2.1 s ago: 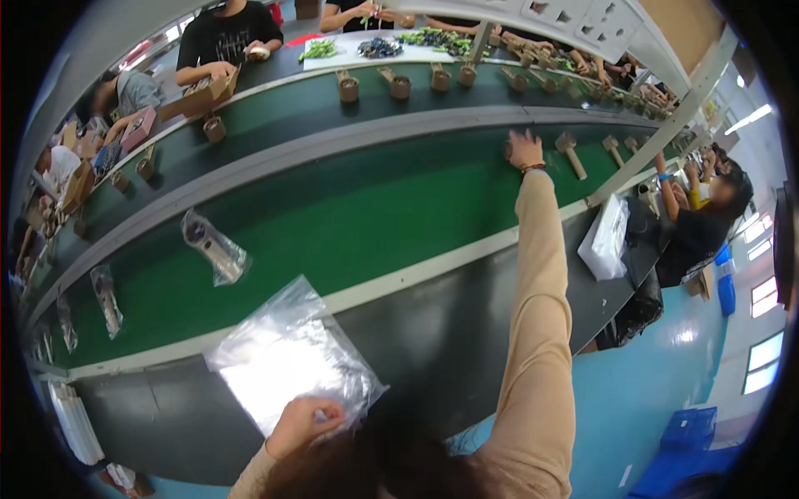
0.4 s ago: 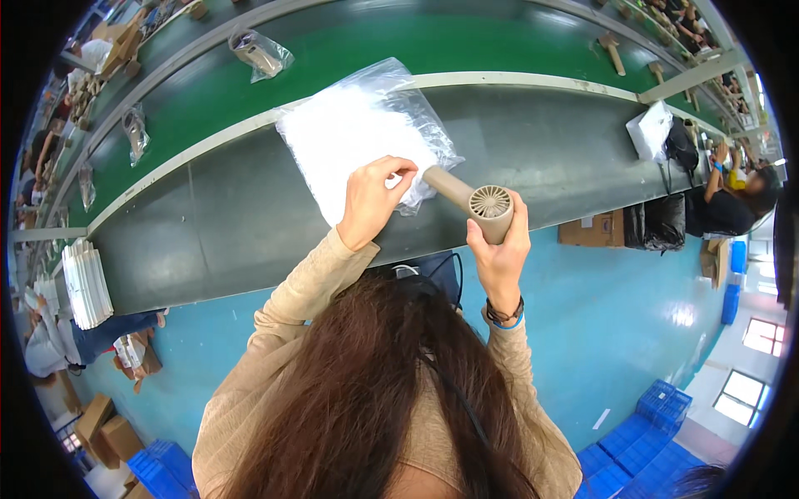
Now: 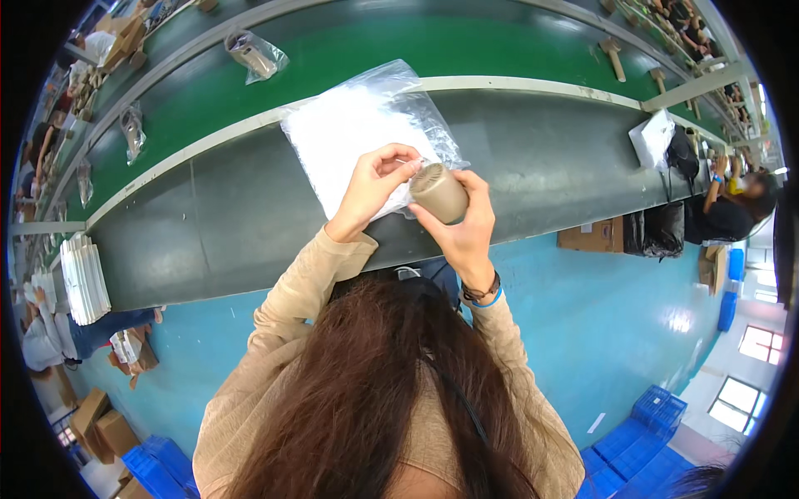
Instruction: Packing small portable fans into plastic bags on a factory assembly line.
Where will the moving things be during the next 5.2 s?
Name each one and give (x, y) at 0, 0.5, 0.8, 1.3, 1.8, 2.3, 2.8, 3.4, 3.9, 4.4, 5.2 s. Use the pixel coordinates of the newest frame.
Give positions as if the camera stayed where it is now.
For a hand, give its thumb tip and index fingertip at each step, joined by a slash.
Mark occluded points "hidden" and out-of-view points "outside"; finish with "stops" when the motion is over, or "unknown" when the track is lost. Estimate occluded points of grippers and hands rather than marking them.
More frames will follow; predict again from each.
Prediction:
beige handheld fan: (438, 192) (390, 151) (374, 155) (379, 133) (381, 119) (422, 14) (441, 21) (393, 7) stops
stack of clear plastic bags: (365, 141) (365, 141) (365, 141) (365, 141) (365, 141) (365, 141) (365, 141) (382, 136) (397, 123) stops
clear plastic bag: (418, 175) (377, 149) (369, 136) (383, 140) (391, 126) (423, 18) (444, 24) (400, 11) stops
crumpled clear plastic bag: hidden hidden hidden hidden hidden hidden hidden (319, 120) (340, 105) (344, 98) (344, 98)
left hand: (417, 166)/(420, 160) (389, 134)/(394, 126) (382, 118)/(380, 97) (368, 97)/(374, 84) (400, 75)/(402, 65) outside (461, 113)/(465, 101) (337, 172)/(315, 137) (350, 127)/(348, 115) (413, 183)/(416, 171) (416, 177)/(401, 171)
right hand: (420, 203)/(455, 169) (393, 170)/(411, 125) (390, 168)/(416, 127) (389, 135)/(417, 119) (424, 105)/(423, 106) outside outside (404, 193)/(398, 178) (399, 171)/(401, 139) (489, 161)/(480, 155) (533, 111)/(524, 105)

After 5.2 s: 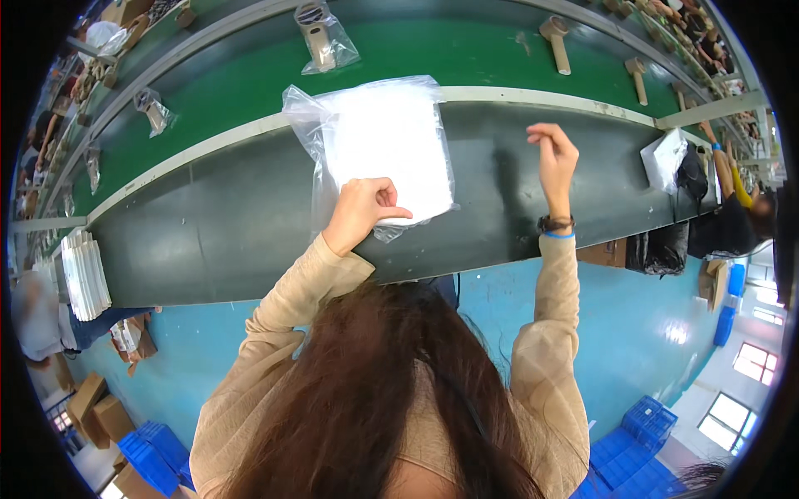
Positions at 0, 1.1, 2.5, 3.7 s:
beige handheld fan: (557, 44) (558, 163) (471, 254) (445, 209)
left hand: (405, 212)/(388, 206) (401, 194)/(404, 195) (406, 197)/(405, 177) (409, 182)/(409, 153)
right hand: (543, 136)/(533, 129) (589, 161)/(580, 152) (454, 272)/(502, 260) (424, 226)/(470, 201)

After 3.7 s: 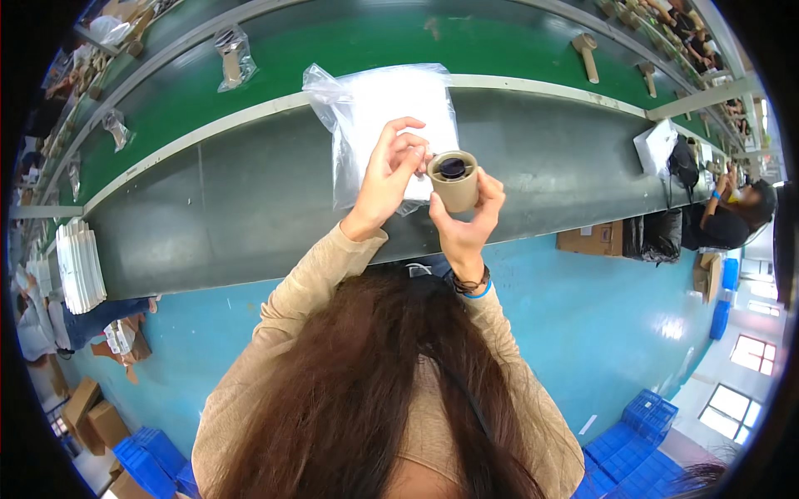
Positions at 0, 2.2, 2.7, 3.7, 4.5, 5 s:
beige handheld fan: (453, 180) (444, 21) (323, 14) stops
beige handheld fan: (587, 55) (587, 55) (587, 55) (575, 71) (525, 203) (508, 204)
clear plastic bag: (422, 165) (444, 26) (329, 20) stops
left hand: (421, 150)/(420, 123) (449, 161)/(448, 154) (418, 173)/(416, 166) (435, 169)/(433, 164) (440, 169)/(443, 146) (451, 176)/(450, 153)
right hand: (433, 196)/(479, 169) outside (551, 60)/(537, 60) (582, 81)/(587, 75) (504, 217)/(536, 215) (488, 220)/(523, 215)

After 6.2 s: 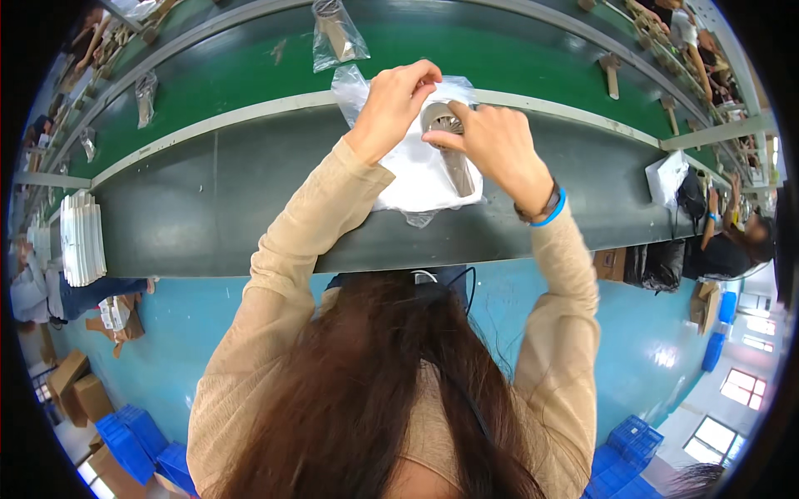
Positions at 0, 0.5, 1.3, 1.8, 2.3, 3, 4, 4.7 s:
beige handheld fan: (448, 141) (492, 142) (455, 132) (448, 154) (487, 71) (334, 19) stops
beige handheld fan: (611, 75) (611, 75) (611, 75) (611, 75) (611, 75) (611, 75) (568, 43) (514, 204)
clear plastic bag: (449, 145) (495, 152) (457, 139) (451, 159) (483, 73) (329, 23) stops
left hand: (433, 86)/(435, 76) (445, 52)/(444, 40) (446, 97)/(455, 95) (441, 110)/(438, 110) (468, 24)/(466, 21) (440, 184)/(444, 169) (436, 189)/(441, 174) (440, 179)/(442, 167)
right hand: (426, 141)/(462, 115) (480, 112)/(507, 97) (465, 125)/(478, 112) (467, 157)/(471, 147) (509, 37)/(502, 39) (471, 7)/outside (534, 29)/(566, 32) (517, 219)/(552, 206)

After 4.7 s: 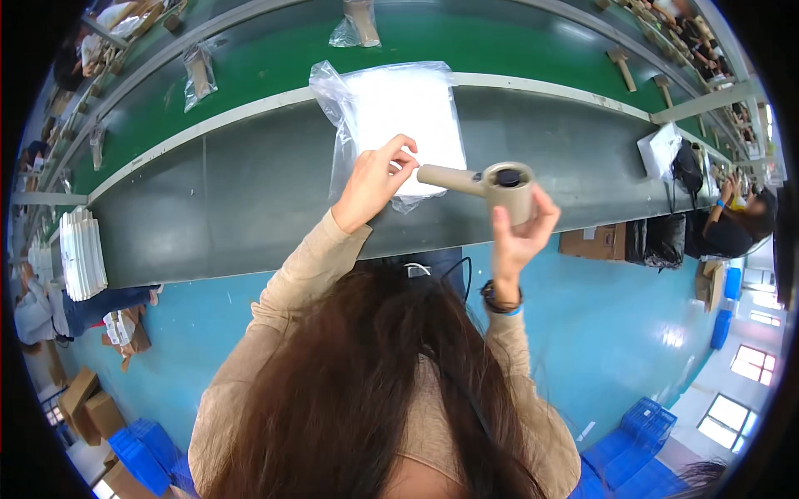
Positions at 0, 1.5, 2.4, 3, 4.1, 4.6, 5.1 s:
beige handheld fan: (491, 187) (394, 109) (459, 41) (463, 14) (454, 16) stops
beige handheld fan: (622, 69) (622, 69) (622, 69) (622, 69) (622, 69) (622, 69) (575, 37)
clear plastic bag: (415, 172) (410, 121) (460, 59) (456, 15) (452, 20) stops
left hand: (418, 169)/(419, 157) (398, 68)/(399, 65) (436, 6)/(434, 3) (478, 62)/(479, 48) (445, 159)/(443, 144) (434, 178)/(434, 171) (443, 181)/(445, 176)
right hand: (499, 204)/(536, 186) (420, 100)/(427, 90) (488, 6)/(482, 7) outside (462, 171)/(456, 163) (554, 63)/(565, 59) (557, 34)/(579, 25)

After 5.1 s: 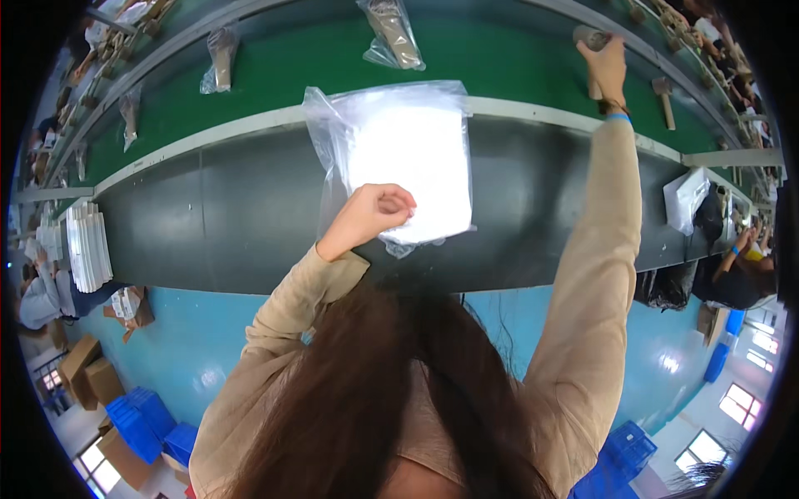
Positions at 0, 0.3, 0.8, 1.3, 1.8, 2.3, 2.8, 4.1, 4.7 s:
beige handheld fan: (595, 56) (564, 250) (459, 325) (445, 319) (463, 314) (456, 310) (458, 316) (422, 216) (424, 241)
clear plastic bag: hidden hidden (422, 215) (427, 217) (419, 209) (429, 220) (436, 227) (447, 168) (441, 196)
left hand: (408, 216)/(412, 210) (418, 212)/(420, 206) (425, 212)/(430, 206) (431, 216)/(436, 213) (415, 192)/(424, 191) (432, 208)/(435, 211) (435, 212)/(441, 217) (428, 104)/(430, 104) (430, 124)/(431, 124)
right hand: (579, 42)/(607, 34) (586, 219)/(609, 187) (467, 272)/(524, 256) (442, 255)/(500, 236) (477, 256)/(526, 237) (447, 246)/(507, 229) (453, 249)/(506, 224) (461, 144)/(457, 110) (439, 172)/(460, 137)

